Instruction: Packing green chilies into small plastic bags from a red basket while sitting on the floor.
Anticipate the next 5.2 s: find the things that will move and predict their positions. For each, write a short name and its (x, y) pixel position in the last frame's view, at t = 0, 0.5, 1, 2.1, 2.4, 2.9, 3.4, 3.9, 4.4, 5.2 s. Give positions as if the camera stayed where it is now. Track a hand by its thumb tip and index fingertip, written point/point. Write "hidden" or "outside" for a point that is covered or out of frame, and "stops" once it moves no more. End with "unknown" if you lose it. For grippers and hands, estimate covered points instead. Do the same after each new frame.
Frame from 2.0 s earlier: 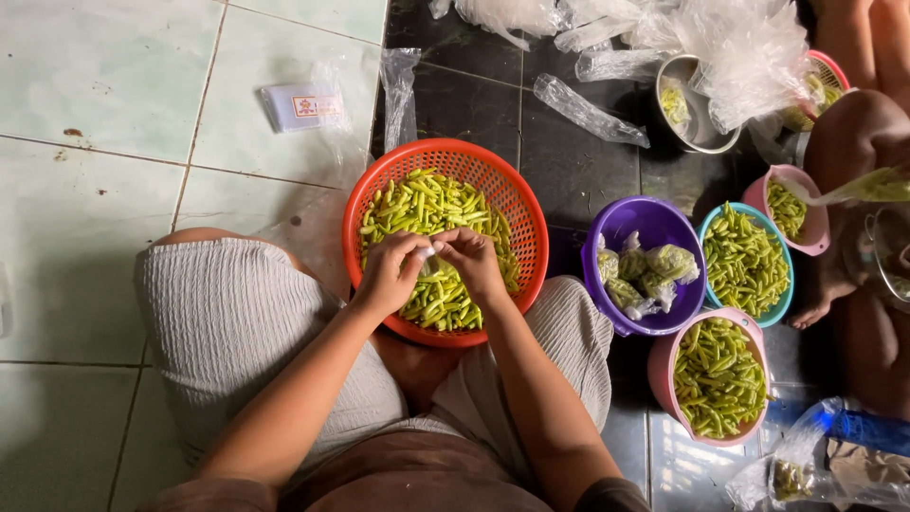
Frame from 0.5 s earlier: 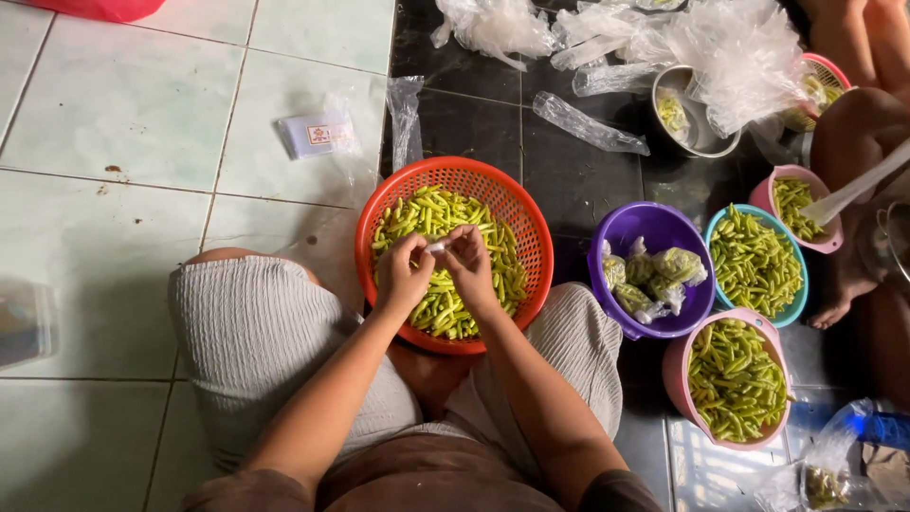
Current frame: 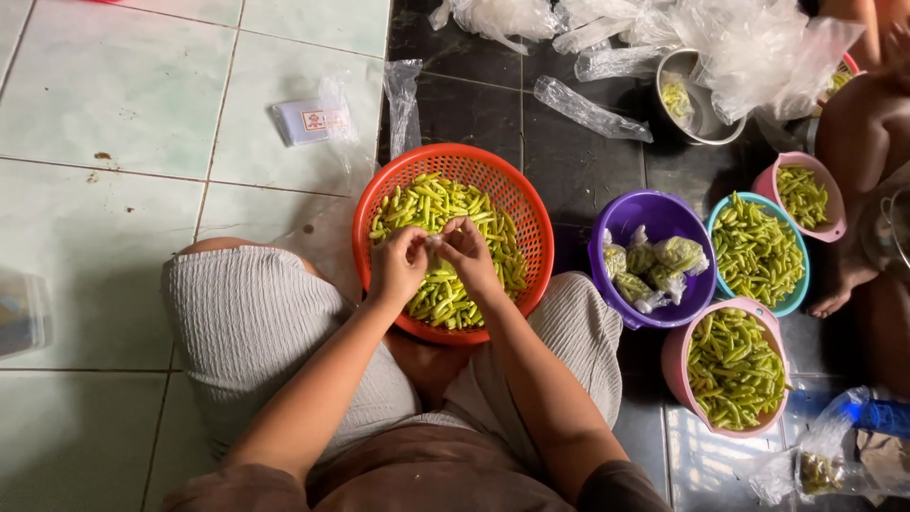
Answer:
small knotted bag of green chilies: (434, 253) (436, 254) (453, 268) (633, 255) stops
long clear plastic bag: (316, 236) (316, 236) (316, 236) (418, 245) (382, 199) (388, 202) (398, 204) (420, 181) (415, 205) (417, 218)
left hand: (420, 247)/(424, 237) (431, 252)/(434, 246) (411, 224)/(406, 223) (409, 241)/(414, 237) (449, 242)/(430, 232) (427, 228)/(424, 231) (430, 231)/(429, 238) (420, 229)/(423, 229) (439, 250)/(420, 250) (418, 244)/(424, 228)
right hand: (431, 242)/(443, 228) (436, 244)/(426, 237) (458, 227)/(442, 231) (445, 234)/(443, 227) (425, 249)/(435, 247) (448, 231)/(449, 236) (442, 234)/(451, 231) (429, 243)/(435, 230) (449, 232)/(457, 227) (440, 245)/(444, 226)

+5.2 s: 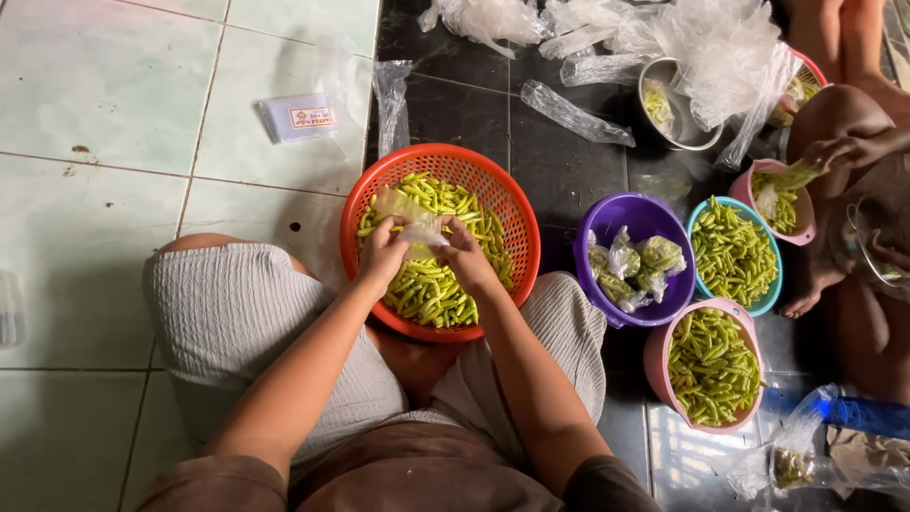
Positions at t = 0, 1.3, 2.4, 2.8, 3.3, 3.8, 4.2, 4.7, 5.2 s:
long clear plastic bag: (407, 218) (410, 224) (360, 181) (386, 190) (415, 218) (420, 216) (425, 227) stops
handful of green chilies: hidden hidden hidden hidden hidden hidden (464, 262) (490, 228) (454, 236)
left hand: (408, 243)/(414, 228) (424, 247)/(438, 235) (377, 207)/(377, 202) (389, 213)/(389, 199) (425, 242)/(418, 237) (409, 238)/(419, 235) (420, 244)/(426, 240) (426, 250)/(431, 250) (433, 253)/(448, 249)
right hand: (430, 245)/(434, 225) (430, 243)/(434, 232) (382, 235)/(395, 198) (400, 261)/(408, 227) (455, 266)/(457, 238) (448, 278)/(448, 252) (456, 281)/(457, 257) (483, 231)/(488, 214) (454, 248)/(447, 218)

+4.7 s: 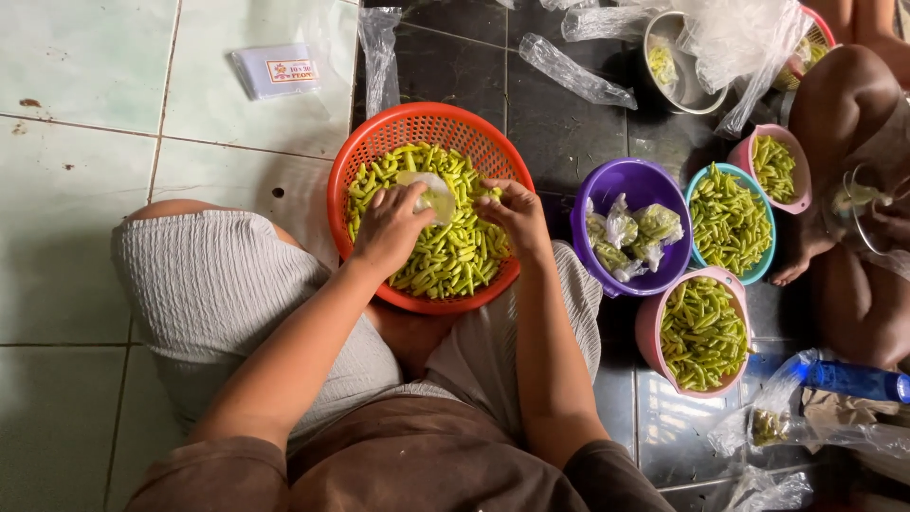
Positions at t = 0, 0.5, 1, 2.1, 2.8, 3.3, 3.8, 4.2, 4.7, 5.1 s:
handful of green chilies: (488, 195) (451, 203) (447, 205) hidden hidden hidden hidden hidden hidden hidden
handful of green chilies: hidden hidden hidden (471, 216) (446, 209) (452, 207) (452, 214) (452, 214) hidden hidden
left hand: (421, 217)/(425, 216) (428, 220)/(443, 216) (428, 222)/(439, 218) (420, 215)/(420, 210) (425, 222)/(430, 215) (430, 228)/(436, 226) (424, 230)/(436, 227) (435, 226)/(437, 226) (449, 230)/(443, 228) (421, 204)/(423, 208)
right hand: (480, 198)/(485, 181) (450, 215)/(444, 184) (442, 205)/(442, 193) (461, 231)/(456, 208) (445, 217)/(438, 195) (455, 222)/(447, 187) (447, 219)/(441, 195) (446, 199)/(447, 191) (445, 202)/(454, 201) (452, 195)/(460, 174)

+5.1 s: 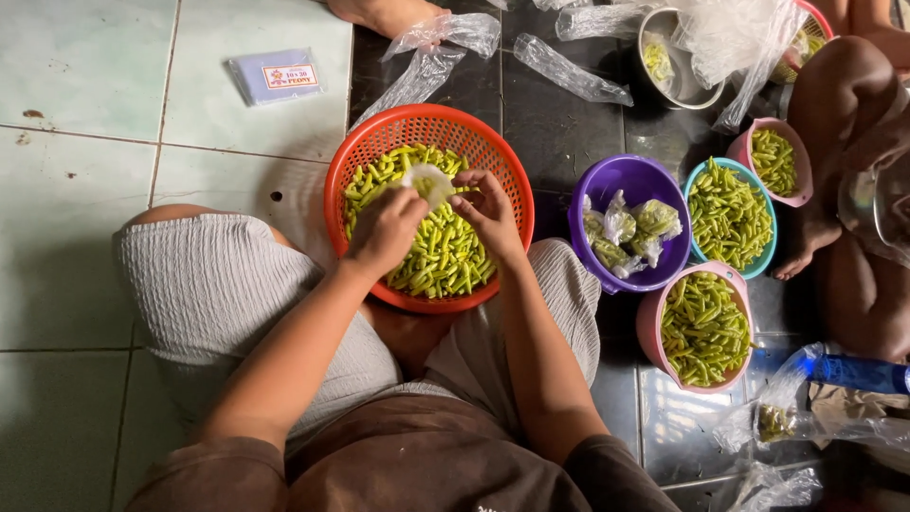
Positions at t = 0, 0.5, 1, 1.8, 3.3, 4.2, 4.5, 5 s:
long clear plastic bag: (425, 186) (413, 169) (427, 185) (415, 198) (412, 187) (433, 198) (428, 198) (425, 201)
handful of green chilies: hidden hidden hidden hidden hidden (494, 198) (449, 210) (445, 210)
left hand: (417, 206)/(419, 210) (412, 198)/(412, 195) (412, 207)/(431, 201) (418, 226)/(437, 220) (398, 199)/(404, 194) (426, 221)/(430, 217) (425, 223)/(430, 220) (431, 231)/(439, 227)
right hand: (447, 196)/(455, 176) (409, 258)/(414, 225) (449, 226)/(445, 214) (448, 220)/(440, 203) (443, 265)/(438, 246) (496, 198)/(494, 190) (450, 214)/(453, 204) (441, 217)/(440, 191)

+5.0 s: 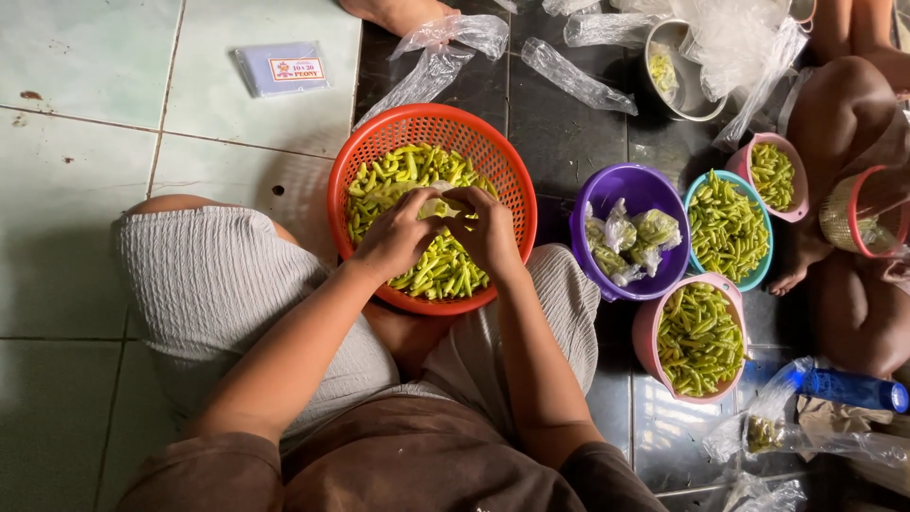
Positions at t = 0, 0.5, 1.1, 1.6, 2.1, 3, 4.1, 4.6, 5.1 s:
long clear plastic bag: (429, 199) (430, 201) (406, 162) (412, 163) (433, 187) (415, 190) (416, 192) (410, 164) (414, 147)
handful of green chilies: hidden hidden hidden hidden (465, 220) (455, 198) hidden hidden hidden
left hand: (434, 230)/(443, 226) (436, 226)/(439, 227) (404, 183)/(405, 180) (415, 190)/(412, 189) (431, 206)/(429, 201) (434, 221)/(447, 215) (440, 223)/(446, 218) (416, 187)/(415, 188) (416, 172)/(417, 175)
right hand: (446, 217)/(447, 190) (454, 201)/(448, 194) (454, 190)/(454, 182) (412, 259)/(406, 238) (456, 228)/(457, 213) (449, 201)/(453, 187) (450, 196)/(447, 173) (430, 269)/(420, 236) (428, 271)/(420, 252)

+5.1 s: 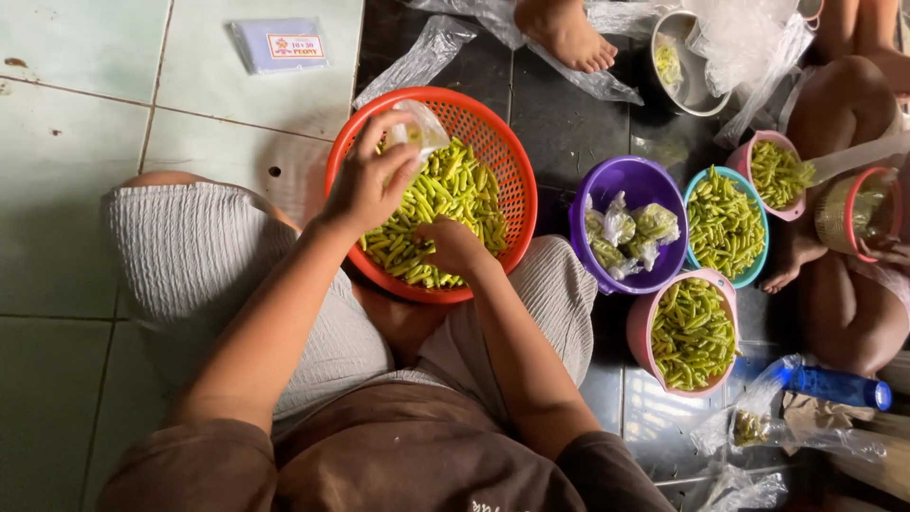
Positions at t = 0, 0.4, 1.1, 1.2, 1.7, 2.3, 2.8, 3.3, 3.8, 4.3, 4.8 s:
long clear plastic bag: (415, 132) (428, 166) (415, 178) (416, 176) (412, 177) (408, 179) (429, 178) (436, 172) (409, 119) (416, 150) (418, 167)
handful of green chilies: hidden (473, 210) (471, 191) (471, 194) (458, 198) (458, 199) (455, 181) hidden hidden hidden hidden
handful of green chilies: hidden hidden hidden hidden hidden hidden hidden hidden hidden (421, 224) (477, 207)
left hand: (418, 158)/(418, 161) (429, 193)/(427, 193) (451, 215)/(450, 214) (450, 214)/(448, 215) (449, 216)/(459, 212) (449, 221)/(456, 217) (446, 209)/(445, 206) (437, 198)/(437, 198) (410, 120)/(407, 119) (419, 176)/(416, 170) (448, 204)/(441, 202)
right hand: (425, 261)/(417, 241) (464, 224)/(462, 204) (468, 202)/(472, 177) (470, 206)/(472, 189) (454, 205)/(465, 183) (451, 201)/(462, 184) (469, 185)/(469, 173) (456, 187)/(474, 170) (401, 244)/(405, 202) (417, 236)/(413, 229) (483, 216)/(484, 207)

